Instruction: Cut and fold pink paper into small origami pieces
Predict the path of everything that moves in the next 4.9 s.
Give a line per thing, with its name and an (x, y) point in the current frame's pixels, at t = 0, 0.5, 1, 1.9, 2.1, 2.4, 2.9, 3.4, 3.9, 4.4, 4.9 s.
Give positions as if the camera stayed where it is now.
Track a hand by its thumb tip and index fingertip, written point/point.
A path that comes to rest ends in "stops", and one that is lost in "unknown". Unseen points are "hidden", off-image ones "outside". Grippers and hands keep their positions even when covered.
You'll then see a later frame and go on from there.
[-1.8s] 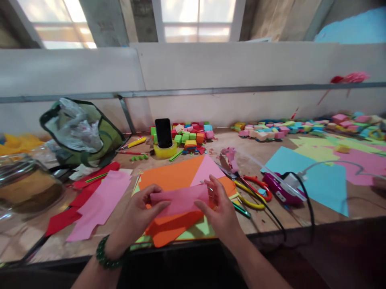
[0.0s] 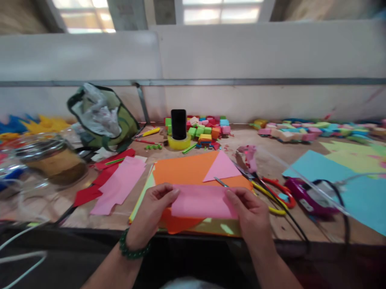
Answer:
pink square sheet of paper: (203, 201) (204, 200) (202, 203) (202, 203) (202, 203) (201, 204) (198, 200) (187, 198) (188, 199) (183, 198) (185, 200)
left hand: (181, 191)/(177, 195) (180, 189)/(178, 197) (178, 193)/(177, 198) (180, 192)/(177, 200) (180, 192)/(177, 201) (178, 193)/(176, 202) (176, 191)/(173, 195) (167, 188)/(173, 175) (176, 195)/(183, 198) (159, 200)/(181, 210) (161, 203)/(181, 213)
right hand: (226, 193)/(227, 194) (227, 193)/(230, 191) (227, 193)/(227, 194) (227, 193)/(229, 193) (226, 193)/(228, 194) (225, 193)/(226, 196) (222, 190)/(222, 194) (206, 188)/(207, 176) (203, 190)/(204, 180) (197, 205)/(182, 212) (197, 218)/(193, 225)

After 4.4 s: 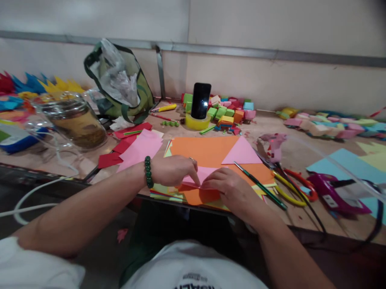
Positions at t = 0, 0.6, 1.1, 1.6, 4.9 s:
left hand: (180, 175)/(200, 186) (181, 177)/(200, 190) (204, 201)/(201, 192) (202, 218)/(195, 187) unknown
right hand: (218, 185)/(201, 189) (218, 196)/(212, 201) (234, 196)/(221, 200) (228, 198)/(212, 193) (237, 254)/(230, 248)

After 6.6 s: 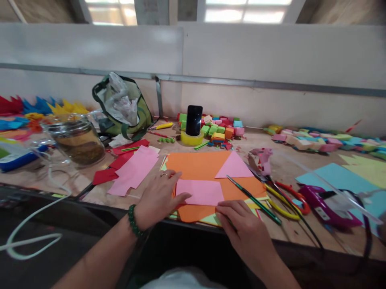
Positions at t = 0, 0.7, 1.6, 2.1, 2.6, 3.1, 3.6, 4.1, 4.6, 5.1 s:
pink square sheet of paper: (200, 192) (200, 191) (211, 206) (214, 200) (211, 200) (220, 201) (225, 199) (223, 200) (218, 201) (216, 201)
left hand: (188, 194)/(181, 181) (188, 189)/(189, 182) (181, 205)/(199, 200) (195, 194)/(189, 204) (201, 193)/(195, 184) (212, 194)/(202, 192) (208, 188)/(202, 183) (205, 186)/(199, 189) (204, 188)/(196, 191) (201, 188)/(194, 190)
right hand: (222, 213)/(216, 212) (222, 214)/(218, 211) (225, 222)/(223, 214) (230, 207)/(228, 202) (235, 205)/(230, 187) (237, 198)/(243, 179) (244, 199)/(249, 187) (242, 198)/(246, 189) (250, 195)/(248, 198) (248, 197)/(248, 198)

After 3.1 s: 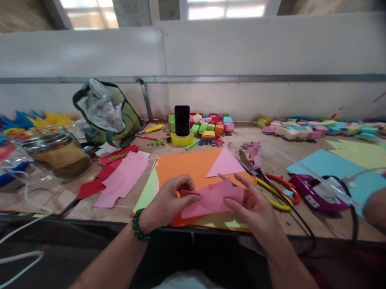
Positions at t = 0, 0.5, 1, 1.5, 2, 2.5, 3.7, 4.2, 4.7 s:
pink square sheet of paper: (212, 200) (215, 197) (212, 199) (211, 200) (208, 201) (209, 201) (193, 187) (193, 187) (190, 185)
left hand: (200, 195)/(191, 194) (195, 189)/(190, 185) (191, 188)/(187, 191) (191, 190)/(184, 193) (188, 190)/(182, 192) (183, 191)/(179, 192) (180, 176)/(185, 170) (173, 185)/(192, 190) (167, 187)/(188, 197)
right hand: (226, 196)/(233, 175) (233, 196)/(238, 183) (230, 195)/(235, 186) (237, 192)/(236, 195) (236, 194)/(236, 195) (233, 195)/(237, 192) (210, 183)/(211, 170) (208, 182)/(199, 182) (197, 193)/(188, 200)

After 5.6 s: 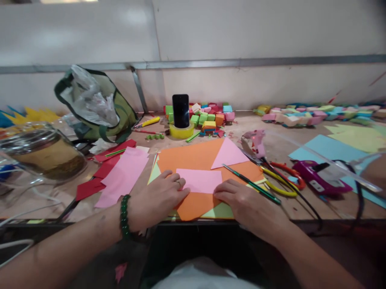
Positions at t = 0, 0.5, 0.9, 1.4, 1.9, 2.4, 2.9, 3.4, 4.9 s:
pink square sheet of paper: (199, 181) (199, 180) (200, 180) (199, 180) (200, 170) (207, 188) (207, 194) (207, 188) (208, 182)
left hand: (179, 197)/(185, 196) (179, 196)/(186, 195) (172, 198)/(181, 196) (167, 189)/(174, 189) (189, 187)/(197, 177) (186, 208)/(198, 196) (173, 207)/(195, 199) (187, 187)/(184, 169) (186, 195)/(194, 186)
right hand: (229, 198)/(213, 202) (218, 197)/(210, 202) (246, 196)/(229, 199) (234, 199)/(218, 199) (238, 197)/(236, 181) (234, 201)/(218, 198) (235, 210)/(220, 205) (228, 194)/(231, 171) (238, 202)/(241, 187)

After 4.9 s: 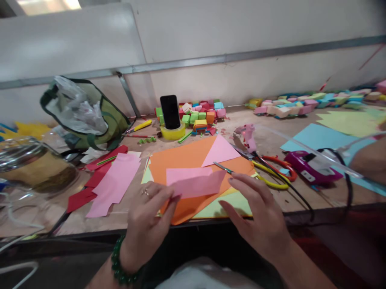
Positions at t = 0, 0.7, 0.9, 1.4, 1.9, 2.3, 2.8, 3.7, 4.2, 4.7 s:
pink square sheet of paper: (194, 182) (194, 194) (194, 194) (192, 181) (189, 184) (192, 183) (194, 196) (194, 184) stops
left hand: (173, 197)/(180, 188) (172, 205)/(182, 200) (170, 205)/(181, 201) (170, 192)/(168, 198) (158, 206)/(177, 199) (175, 195)/(173, 174) (186, 215)/(194, 210) (172, 196)/(175, 203) (179, 198)/(192, 189) (173, 194)/(171, 177)
right hand: (226, 199)/(226, 184) (213, 202)/(205, 202) (213, 201)/(203, 196) (213, 185)/(212, 168) (220, 193)/(211, 195) (238, 196)/(220, 195) (224, 196)/(205, 187) (217, 187)/(213, 171) (208, 193)/(198, 193) (229, 192)/(215, 193)

